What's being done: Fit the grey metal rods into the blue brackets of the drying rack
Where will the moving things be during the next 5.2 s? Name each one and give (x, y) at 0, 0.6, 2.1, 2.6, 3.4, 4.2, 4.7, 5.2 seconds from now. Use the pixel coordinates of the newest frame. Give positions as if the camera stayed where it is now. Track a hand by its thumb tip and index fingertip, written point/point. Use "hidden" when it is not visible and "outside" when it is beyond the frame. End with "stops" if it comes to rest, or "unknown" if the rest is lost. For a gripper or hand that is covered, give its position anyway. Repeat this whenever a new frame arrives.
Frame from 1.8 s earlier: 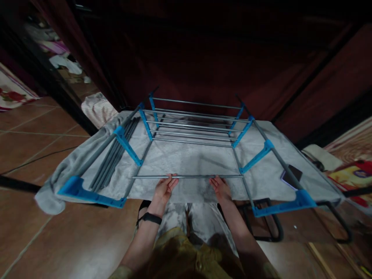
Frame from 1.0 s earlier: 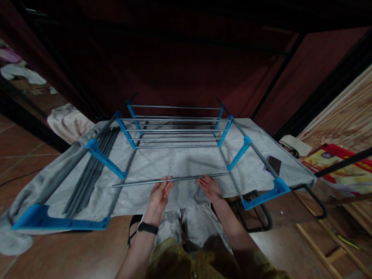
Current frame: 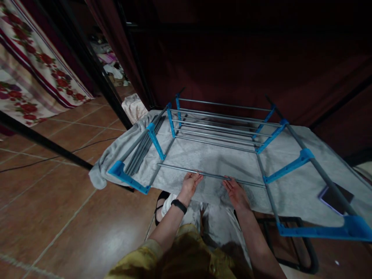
grey metal rod: (206, 174) (208, 175) (221, 151) (207, 171) stops
left hand: (200, 173)/(197, 174) (198, 172)/(196, 174) (207, 159)/(217, 150) (209, 174)/(214, 171) (184, 170)/(186, 168) (181, 167)/(182, 163) (179, 167)/(180, 163) (178, 168)/(179, 164)
right hand: (231, 180)/(232, 179) (234, 179)/(232, 180) (232, 173)/(231, 170) (241, 178)/(238, 174) (244, 180)/(242, 179) (242, 175)/(243, 177) (240, 175)/(241, 177) (240, 177)/(239, 178)

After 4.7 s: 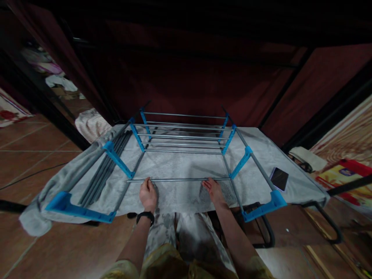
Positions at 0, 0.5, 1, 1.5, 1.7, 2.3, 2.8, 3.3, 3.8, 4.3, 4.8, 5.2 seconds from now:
left hand: (150, 182)/(151, 178) (148, 184)/(150, 180) (145, 180)/(140, 183) (146, 179)/(145, 181) (144, 180)/(143, 181) (146, 181)/(144, 183) (149, 178)/(146, 181) (149, 177)/(147, 180) (147, 176)/(147, 178) (149, 178)/(148, 181) stops
right hand: (209, 177)/(210, 180) (209, 180)/(209, 181) (214, 181)/(214, 181) (214, 180)/(214, 180) (211, 180)/(212, 180) (213, 172)/(215, 172) (214, 172)/(215, 173) (214, 173)/(214, 174) (217, 181)/(216, 180) (219, 184)/(219, 183) stops

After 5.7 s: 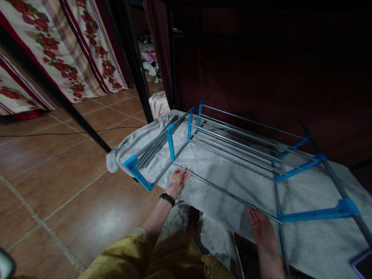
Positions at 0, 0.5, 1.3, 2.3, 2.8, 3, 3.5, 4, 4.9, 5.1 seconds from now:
left hand: (187, 167)/(184, 171) (185, 170)/(185, 169) (186, 171)/(185, 169) (201, 178)/(198, 176) (201, 179)/(198, 178) (200, 179)/(199, 178) (195, 175)/(196, 176) (196, 177)/(197, 177) (188, 171)/(189, 172) (189, 171)/(188, 172)

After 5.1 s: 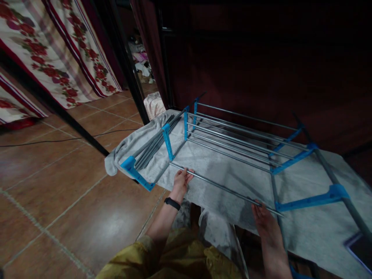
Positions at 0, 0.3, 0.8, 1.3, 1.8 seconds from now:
grey metal rod: (217, 184) (217, 184) (217, 184) (217, 183) (217, 176)
left hand: (187, 169)/(186, 170) (186, 169)/(186, 170) (184, 167)/(184, 167) (186, 165)/(185, 165) (197, 160)/(195, 158)

